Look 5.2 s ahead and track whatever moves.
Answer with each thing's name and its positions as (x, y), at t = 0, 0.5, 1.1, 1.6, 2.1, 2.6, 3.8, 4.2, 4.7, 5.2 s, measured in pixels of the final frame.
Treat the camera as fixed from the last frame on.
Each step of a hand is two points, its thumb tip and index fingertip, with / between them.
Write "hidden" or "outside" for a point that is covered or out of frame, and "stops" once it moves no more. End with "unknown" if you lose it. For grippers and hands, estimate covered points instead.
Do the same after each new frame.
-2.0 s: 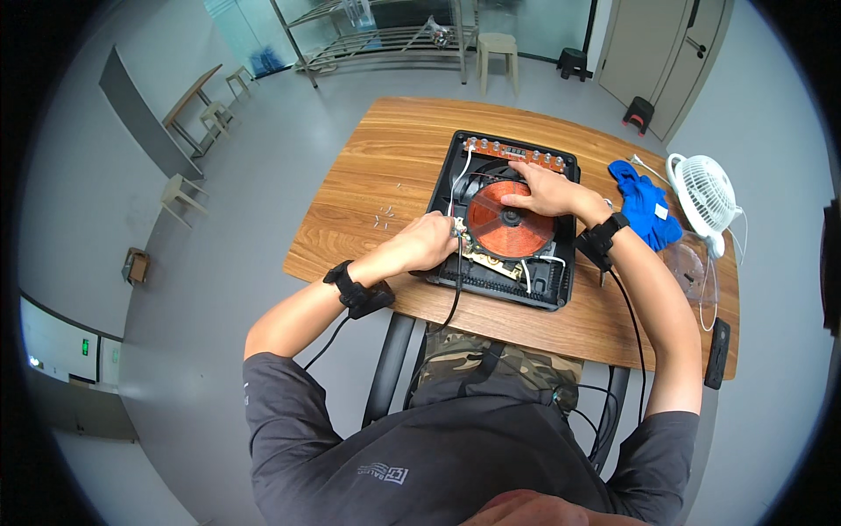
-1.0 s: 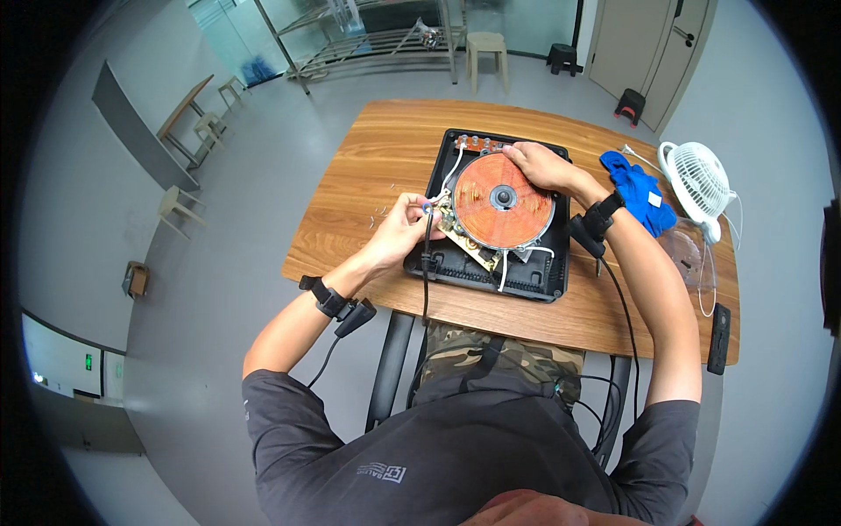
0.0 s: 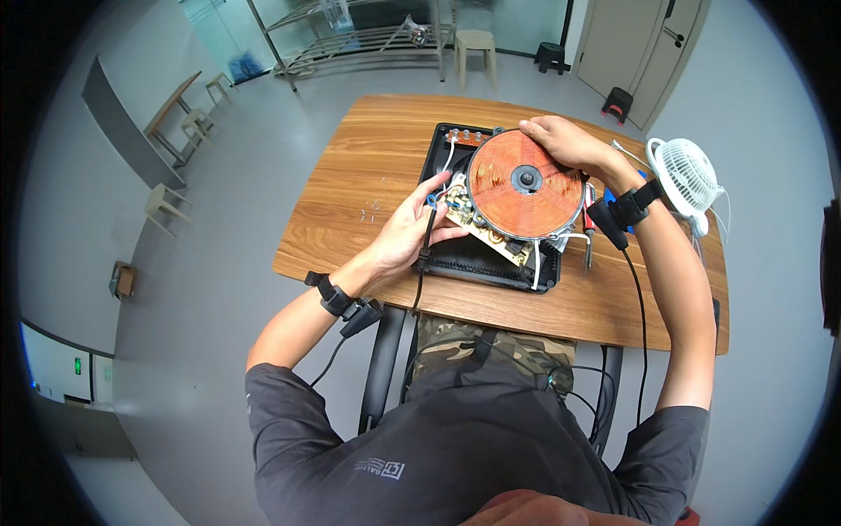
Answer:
copper induction coil with attached circuit board: (519, 189) (519, 180) (353, 168) (333, 198) (334, 206) (341, 212) (364, 213) (376, 195) stops
left hand: (443, 200)/(448, 175) (434, 179)/(447, 155) (303, 191)/(321, 174) (298, 222)/(312, 212) (302, 228)/(316, 220) (311, 239)/(312, 228) (321, 237)/(326, 205) (421, 208)/(425, 180) (461, 207)/(464, 163) (457, 221)/(462, 163)
right hand: (519, 125)/(524, 144) (518, 100)/(526, 126) (371, 110)/(382, 130) (348, 155)/(361, 171) (351, 169)/(365, 184) (353, 182)/(368, 187) (425, 154)/(428, 144) (524, 175)/(525, 151) (518, 206)/(523, 171) unknown

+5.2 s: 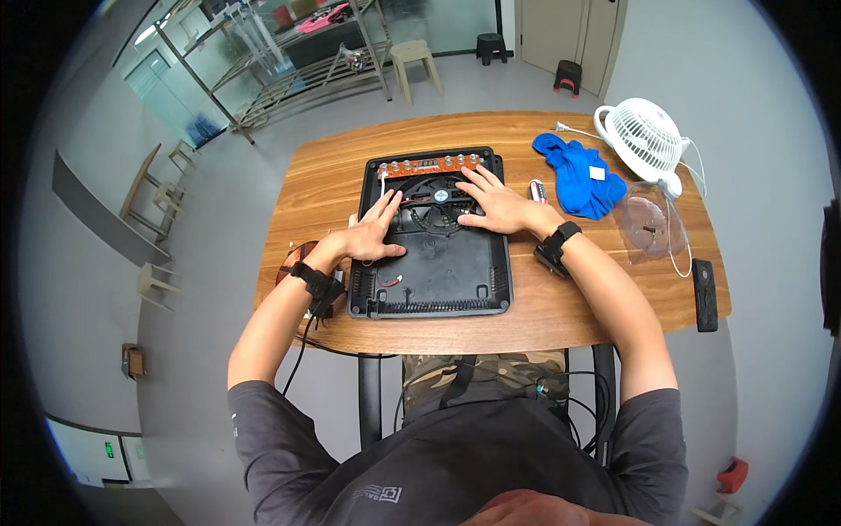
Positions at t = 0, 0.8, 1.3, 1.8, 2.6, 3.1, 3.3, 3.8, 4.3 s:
screwdriver with red, white and black handle: (540, 199) (544, 219) (553, 204) (478, 131) (470, 138) (468, 145) (474, 142) (461, 137) (464, 140)

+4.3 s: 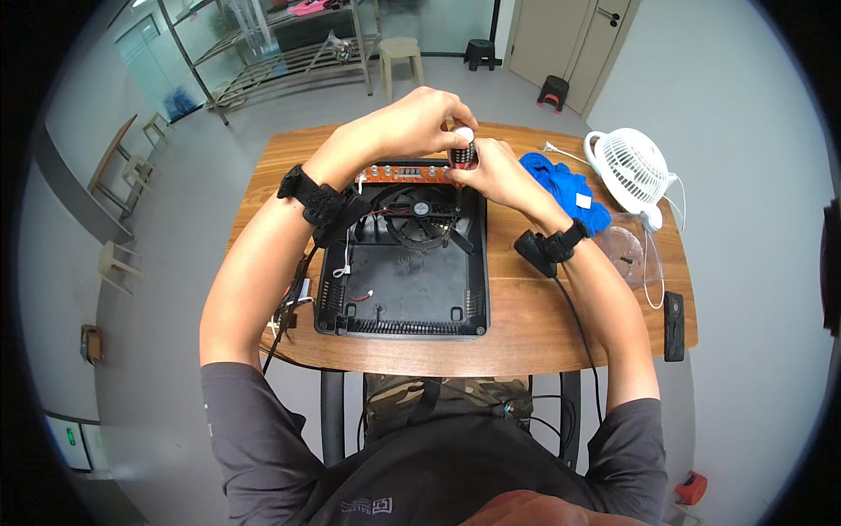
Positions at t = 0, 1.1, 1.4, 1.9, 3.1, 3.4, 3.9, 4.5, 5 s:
left hand: (471, 137)/(469, 122) (480, 143)/(460, 126) (483, 144)/(468, 129) (474, 145)/(461, 124) (477, 142)/(465, 131) (479, 135)/(448, 125) stops
right hand: (450, 174)/(459, 165) (458, 157)/(471, 143) (457, 159)/(469, 147) (459, 163)/(468, 142) (452, 163)/(465, 135) (451, 163)/(469, 135) (447, 169)/(463, 144) (450, 164)/(464, 149) (456, 163)/(466, 147)

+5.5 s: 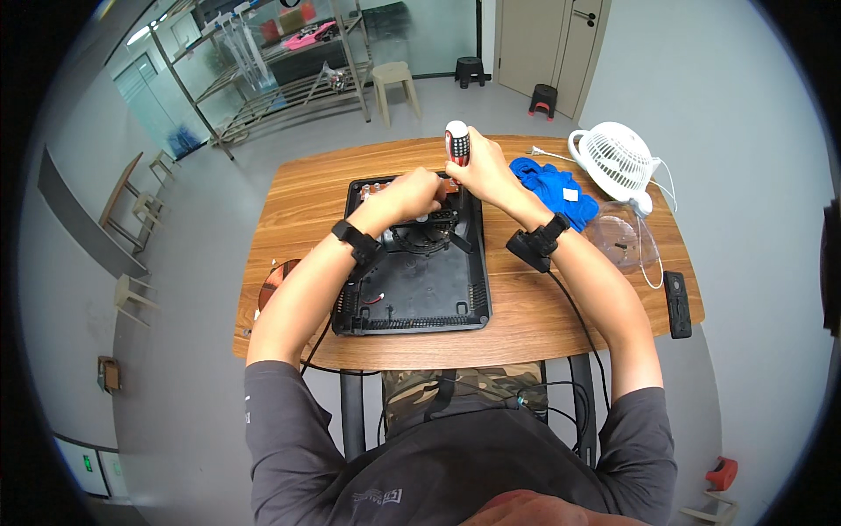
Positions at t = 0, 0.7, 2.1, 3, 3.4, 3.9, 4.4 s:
screwdriver with red, white and black handle: (457, 154) (467, 158) (376, 177) stops
left hand: (434, 207)/(438, 200) (450, 212)/(449, 211) (312, 243)/(312, 246) (354, 148)/(362, 137) (360, 157)/(376, 138) (370, 157)/(373, 142) (380, 161)/(363, 154)
right hand: (449, 161)/(460, 144) (457, 166)/(467, 146) (360, 184)/(375, 167) (363, 170)/(375, 151) (365, 176)/(377, 152) (361, 180)/(373, 155) (362, 181)/(375, 164)

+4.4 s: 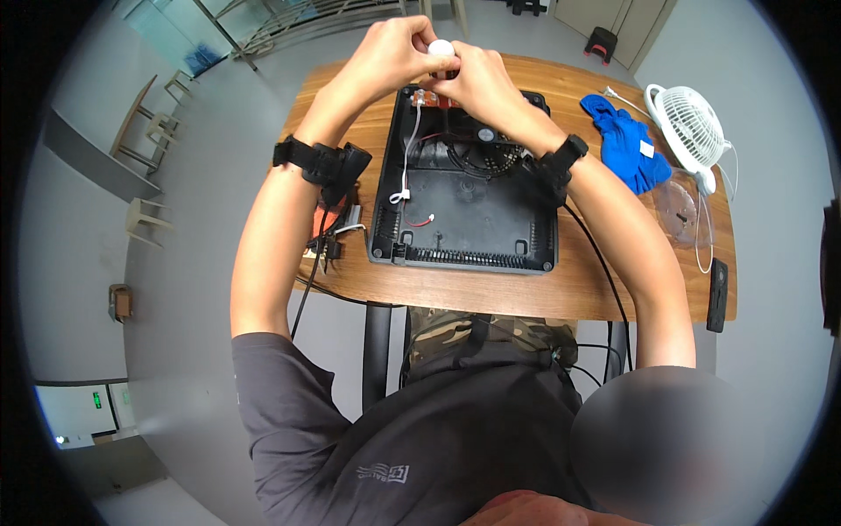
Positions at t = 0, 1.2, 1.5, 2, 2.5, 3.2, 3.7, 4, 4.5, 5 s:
left hand: (451, 60)/(429, 50) (456, 49)/(434, 41) (449, 51)/(448, 41) (451, 50)/(436, 34) (453, 51)/(416, 47) (451, 57)/(415, 46) (444, 56)/(424, 43) (445, 51)/(424, 37) (445, 53)/(415, 43) (451, 50)/(431, 39)
right hand: (423, 81)/(441, 65) (432, 68)/(451, 53) (429, 79)/(445, 63) (423, 70)/(438, 55) (423, 75)/(439, 58) (423, 79)/(439, 62) (424, 76)/(441, 67) (425, 77)/(432, 63) (432, 74)/(445, 63) (426, 64)/(445, 51)

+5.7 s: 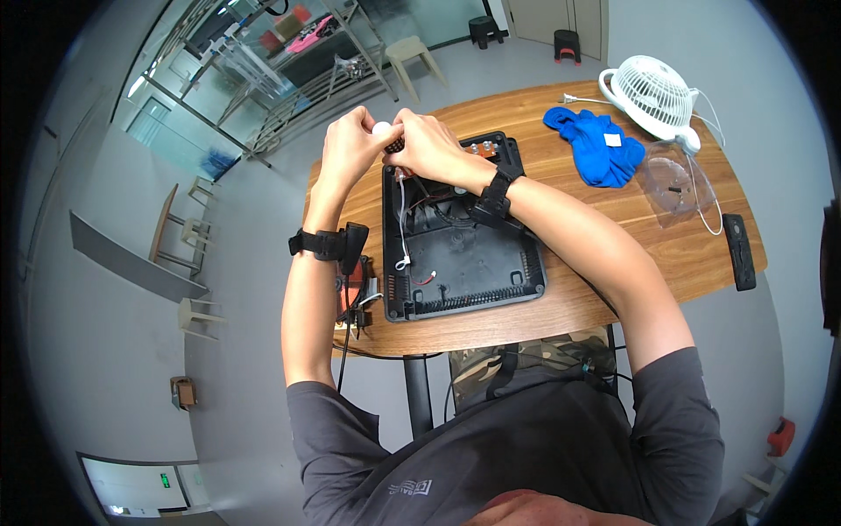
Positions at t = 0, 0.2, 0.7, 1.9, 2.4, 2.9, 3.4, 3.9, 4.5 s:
screwdriver with red, white and black handle: (393, 146) (393, 145) (395, 145) (393, 146) (399, 135) (398, 130) (402, 123) (539, 142) (554, 182)
left hand: (397, 129)/(371, 135) (390, 136)/(380, 127) (393, 135)/(377, 126) (387, 138)/(376, 128) (374, 127)/(377, 125) (418, 193)/(413, 183) (408, 192)/(405, 189) (356, 230)/(354, 226) (363, 240)/(357, 234)
right hand: (387, 157)/(401, 129) (391, 156)/(399, 138) (389, 157)/(399, 128) (396, 160)/(402, 144) (393, 150)/(406, 129) (389, 148)/(405, 126) (387, 137)/(408, 122) (518, 129)/(532, 121) (540, 173)/(553, 164)

